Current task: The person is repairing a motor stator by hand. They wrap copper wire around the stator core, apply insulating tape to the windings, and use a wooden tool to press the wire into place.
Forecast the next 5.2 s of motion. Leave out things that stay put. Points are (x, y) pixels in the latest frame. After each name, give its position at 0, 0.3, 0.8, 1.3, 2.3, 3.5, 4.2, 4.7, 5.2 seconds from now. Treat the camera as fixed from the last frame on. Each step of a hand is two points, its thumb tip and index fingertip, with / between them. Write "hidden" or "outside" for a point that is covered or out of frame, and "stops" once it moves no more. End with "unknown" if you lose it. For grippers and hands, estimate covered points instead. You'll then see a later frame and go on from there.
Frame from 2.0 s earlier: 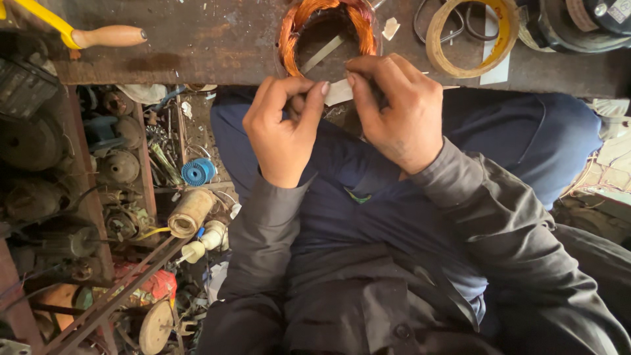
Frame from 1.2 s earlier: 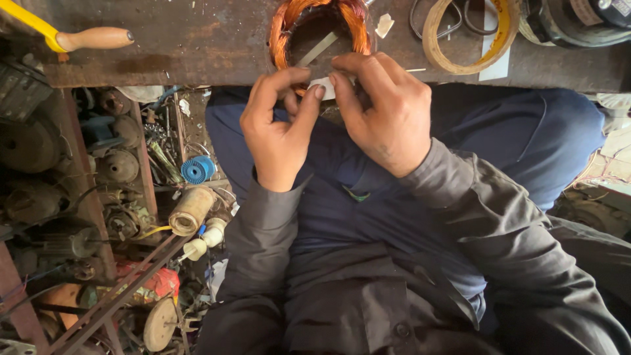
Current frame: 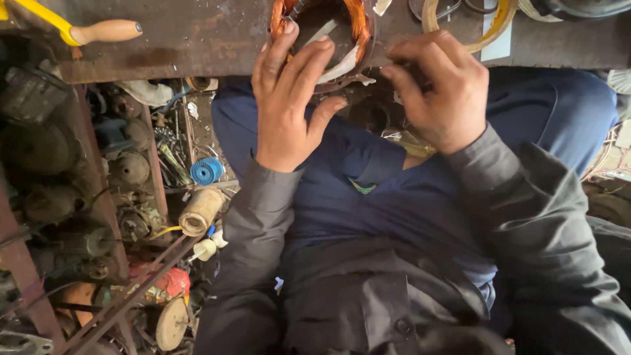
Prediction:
motor stator with copper windings: (321, 32) (320, 30) (322, 27) (332, 20) (324, 14) (334, 11) (327, 66) (320, 118) (344, 187)
roll of brown tape: (468, 12) (468, 12) (468, 12) (468, 12) (468, 12) (474, 1) outside outside outside
left hand: (339, 98)/(328, 61) (336, 91)/(331, 61) (325, 78)/(325, 47) (333, 80)/(327, 50) (335, 76)/(328, 71) (386, 77)/(354, 19) (326, 112)/(306, 80) (223, 119)/(281, 69) (242, 189)/(292, 156)
right hand: (388, 70)/(395, 56) (365, 92)/(378, 70) (380, 103)/(354, 86) (366, 82)/(346, 56) (352, 73)/(348, 58) (435, 30)/outside (447, 2)/outside (442, 44)/(379, 63) (413, 171)/(409, 109)

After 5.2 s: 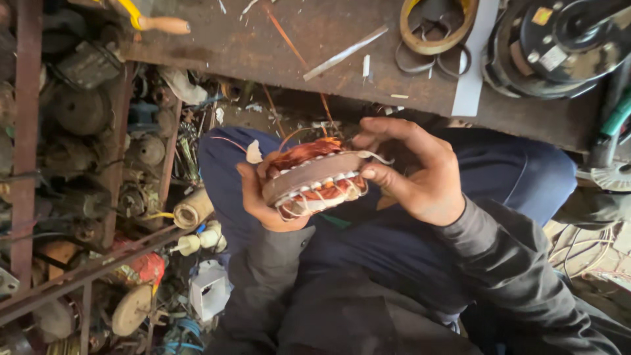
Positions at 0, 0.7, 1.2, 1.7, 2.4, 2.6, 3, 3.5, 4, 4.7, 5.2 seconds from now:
motor stator with copper windings: (315, 179) (318, 194) (332, 180) (359, 155) (350, 143) (360, 78) outside outside outside stops
piece of white insulating tape: hidden hidden hidden (324, 127) (318, 114) (328, 46) outside outside outside stops
left hand: (237, 168)/(285, 152) (229, 178)/(277, 189) (251, 140)/(307, 135) (275, 114)/(331, 105) (273, 91)/(322, 90) (291, 22)/(345, 29) outside outside outside (297, 50)/(277, 13) (292, 29)/(278, 22)
right hand: (367, 171)/(371, 122) (378, 107)/(350, 121) (377, 117)/(334, 134) (422, 92)/(371, 103) (414, 76)/(366, 87) (423, 10)/(394, 15) outside outside unknown

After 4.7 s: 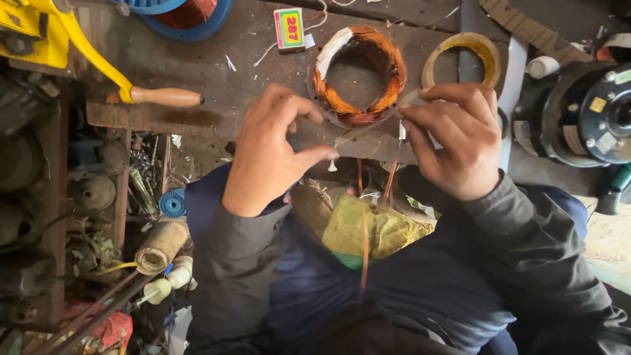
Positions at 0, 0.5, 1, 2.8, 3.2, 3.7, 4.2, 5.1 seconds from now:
motor stator with copper windings: (359, 75) (359, 75) (359, 75) (359, 75) (359, 75) (354, 75) (354, 81) (349, 87)
piece of white insulating tape: (332, 49) (332, 49) (332, 49) (332, 49) (332, 49) (329, 48) (328, 57) (324, 59)
left hand: (335, 155)/(315, 121) (325, 128)/(307, 117) (267, 103)/(244, 94) (200, 9)/(217, 21) (233, 3)/(227, 14) (329, 132)/(347, 83) (325, 118)/(336, 97) (333, 119)/(332, 101)
right hand: (406, 120)/(406, 109) (406, 148)/(405, 136) (406, 168)/(383, 146) (343, 125)/(342, 92) (469, 39)/(471, 18) (409, 112)/(382, 86) (412, 114)/(378, 92) (402, 100)/(365, 80)

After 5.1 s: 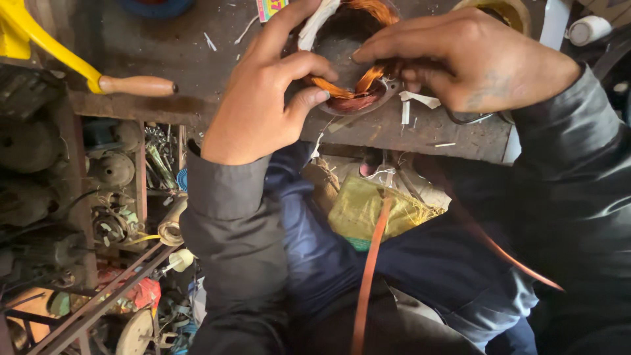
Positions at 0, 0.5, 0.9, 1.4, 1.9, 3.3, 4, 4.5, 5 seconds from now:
motor stator with copper windings: (347, 57) (355, 48) (371, 33) (366, 28) (356, 43) (363, 36) (367, 37) (368, 40) (379, 37)
left hand: (326, 98)/(323, 78) (322, 99)/(326, 58) (359, 55)/(367, 47) (360, 21)/outside (357, 37)/(371, 6) (373, 32)/outside (369, 17)/(386, 3) (384, 24)/(383, 7) (378, 28)/outside
right hand: (409, 75)/(364, 51) (450, 44)/(437, 18) (552, 45)/(550, 24) (495, 94)/(489, 83) (457, 131)/(459, 114) (442, 138)/(446, 112) (438, 145)/(439, 116) (436, 144)/(438, 113) (447, 92)/(456, 62)

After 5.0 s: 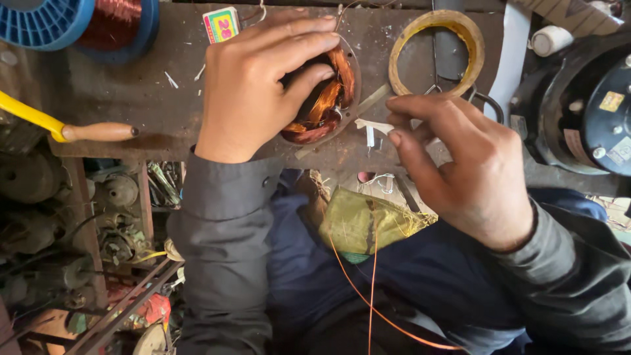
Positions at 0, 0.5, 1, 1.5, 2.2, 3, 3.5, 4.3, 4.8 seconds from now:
motor stator with copper windings: (315, 89) (318, 88) (313, 83) (305, 79) (307, 87) (284, 95) (271, 92) (282, 104) (286, 91)
left hand: (325, 69)/(331, 38) (331, 67)/(333, 41) (335, 63)/(336, 35) (333, 33)/(329, 26) (322, 20)/(318, 18) (272, 144)/(248, 72) (257, 134)/(240, 72) (282, 127)/(254, 16) (270, 90)/outside
right hand: (400, 134)/(404, 105) (390, 122)/(393, 92) (356, 90)/(375, 90) (359, 78)/(377, 79) (389, 72)/(403, 75) (366, 117)/(368, 90) (319, 139)/(291, 68) (315, 134)/(305, 31) (318, 128)/(317, 17)

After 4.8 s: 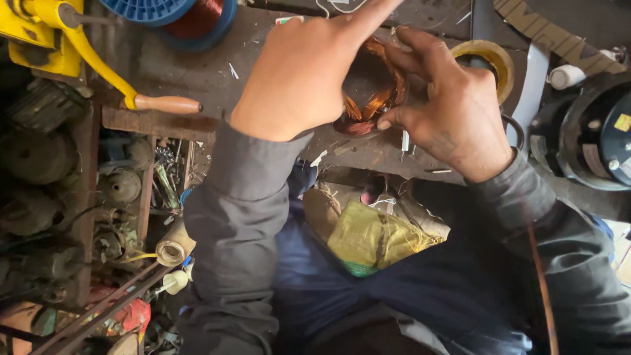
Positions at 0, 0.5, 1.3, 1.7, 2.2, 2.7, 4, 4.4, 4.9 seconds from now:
motor stator with copper windings: (365, 85) (353, 96) stops
roll of brown tape: (475, 77) (470, 79) (465, 50) (458, 43) stops
large metal scissors: (485, 79) (485, 79) (485, 79) (440, 115) hidden hidden (488, 160) (481, 165) (511, 151)
brown printed strip of tape: (562, 37) (562, 37) (562, 37) (562, 37) (562, 37) hidden (521, 23) (526, 44) (457, 70)
left hand: (348, 84)/outside (311, 36)/outside (241, 140)/(201, 131) (342, 208)/(334, 208) (466, 175)/(458, 164) (516, 82)/(562, 57) (446, 67)/(457, 34) (465, 77)/(467, 59) (462, 9)/(438, 1)
right hand: (380, 122)/(407, 29) (451, 105)/(495, 51) (468, 77)/(472, 65) (445, 101)/(466, 80) (426, 121)/(449, 110) (441, 158)/(473, 134) (461, 222)/(467, 156) (459, 203)/(462, 176) (479, 191)/(473, 154)

